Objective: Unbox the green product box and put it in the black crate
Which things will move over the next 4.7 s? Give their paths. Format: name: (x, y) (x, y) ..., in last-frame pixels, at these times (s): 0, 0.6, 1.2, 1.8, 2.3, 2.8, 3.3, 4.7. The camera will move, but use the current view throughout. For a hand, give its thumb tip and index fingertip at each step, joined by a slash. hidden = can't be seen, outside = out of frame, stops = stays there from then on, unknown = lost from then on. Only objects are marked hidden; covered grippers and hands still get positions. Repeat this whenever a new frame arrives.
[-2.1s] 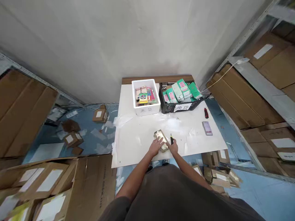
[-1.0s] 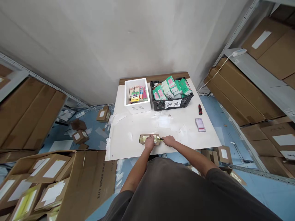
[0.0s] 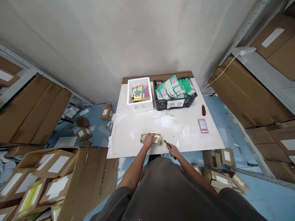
small brown cardboard shipping box: (151, 139) (151, 139) (150, 139) (151, 139) (150, 140) (150, 140) (150, 139) (140, 136)
black and yellow utility knife: (168, 145) (165, 143) (164, 145) (166, 140) (165, 138) (168, 130) (175, 138) (172, 138)
left hand: (155, 139)/(155, 134) (155, 139)/(156, 132) (157, 139)/(159, 135) (153, 139)/(157, 135) (155, 138)/(157, 135) (155, 138)/(157, 136) (154, 139)/(154, 135) (135, 136)/(134, 130)
right hand: (167, 145)/(167, 149) (164, 143)/(164, 145) (163, 147)/(163, 143) (166, 142)/(165, 139) (165, 141)/(163, 137) (168, 134)/(168, 132) (178, 134)/(179, 135) (141, 135)/(147, 127)

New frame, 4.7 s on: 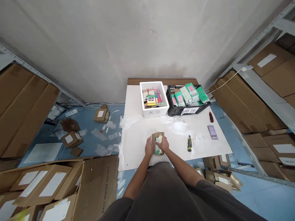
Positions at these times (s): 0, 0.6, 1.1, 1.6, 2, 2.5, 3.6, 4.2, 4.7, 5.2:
small brown cardboard shipping box: (158, 142) (159, 142) (152, 142) (153, 144) (152, 144) (155, 145) (155, 146) (155, 144) (153, 144) (152, 142)
green product box: (158, 149) (158, 149) (158, 149) (143, 136) (140, 143) (140, 146) (140, 144) (139, 145) (141, 146) (137, 142)
left hand: (152, 143)/(151, 136) (157, 135)/(158, 133) (147, 134)/(150, 130) (149, 152)/(148, 133) (148, 152)/(148, 133) (151, 152)/(150, 133) (154, 151)/(152, 134) (154, 153)/(148, 133) (154, 154)/(149, 135) (154, 150)/(147, 133)

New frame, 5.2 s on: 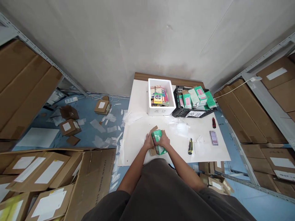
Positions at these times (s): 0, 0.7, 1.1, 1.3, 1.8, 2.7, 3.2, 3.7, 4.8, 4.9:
small brown cardboard shipping box: (154, 141) (153, 135) stops
green product box: (159, 142) (171, 140) (173, 142) (174, 141) (175, 140) (173, 139) (171, 140) hidden (185, 145) (185, 145)
light green bottle: hidden hidden hidden hidden hidden (172, 140) (171, 140) (199, 121) (221, 122) (223, 121)
left hand: (156, 149)/(151, 132) (148, 135)/(149, 128) (174, 147)/(172, 136) (173, 145)/(175, 133) (172, 137)/(172, 132) (170, 140)/(171, 134) (171, 146)/(171, 135) unknown
right hand: (156, 145)/(161, 138) (168, 145)/(171, 140) (173, 147)/(175, 135) (174, 147)/(173, 137) (175, 147)/(176, 137) (177, 141)/(174, 137) (173, 144)/(171, 139) (203, 122)/(203, 114) (223, 134)/(222, 112) (223, 133)/(224, 113)

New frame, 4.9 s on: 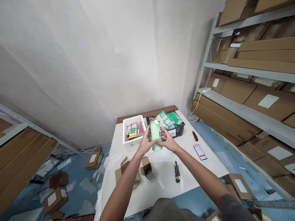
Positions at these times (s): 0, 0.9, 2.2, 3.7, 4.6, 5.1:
light green bottle: (156, 136) (161, 135) (159, 142) (147, 162) (150, 169) hidden
left hand: (158, 140)/(149, 125) (165, 140)/(154, 128) (162, 144)/(150, 130) (147, 163)/(145, 154) (146, 165)/(145, 164) (146, 167)/(147, 167)
right hand: (157, 145)/(159, 128) (163, 150)/(164, 130) (160, 156)/(162, 136) (154, 169)/(155, 170) (154, 168)/(155, 166) (153, 170)/(155, 167)

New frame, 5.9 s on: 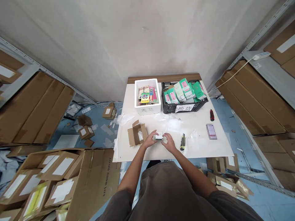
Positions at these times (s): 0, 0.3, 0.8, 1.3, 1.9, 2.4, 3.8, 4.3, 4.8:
small brown cardboard shipping box: (137, 134) (137, 134) (137, 134) (137, 134) (137, 134) (137, 134) (142, 136) (149, 123) (233, 139)
green product box: (159, 138) (159, 137) (159, 136) (159, 131) (169, 98) (198, 89) stops
left hand: (156, 141)/(159, 136) (157, 140)/(159, 135) (158, 139)/(155, 131) (160, 137)/(155, 129) (165, 108)/(162, 94) unknown
right hand: (163, 142)/(162, 137) (162, 139)/(160, 137) (163, 139)/(164, 131) (161, 134)/(162, 128) (170, 105)/(174, 95) (203, 89)/(204, 85) (146, 150)/(144, 146) (154, 136)/(152, 137) (232, 160)/(231, 160)

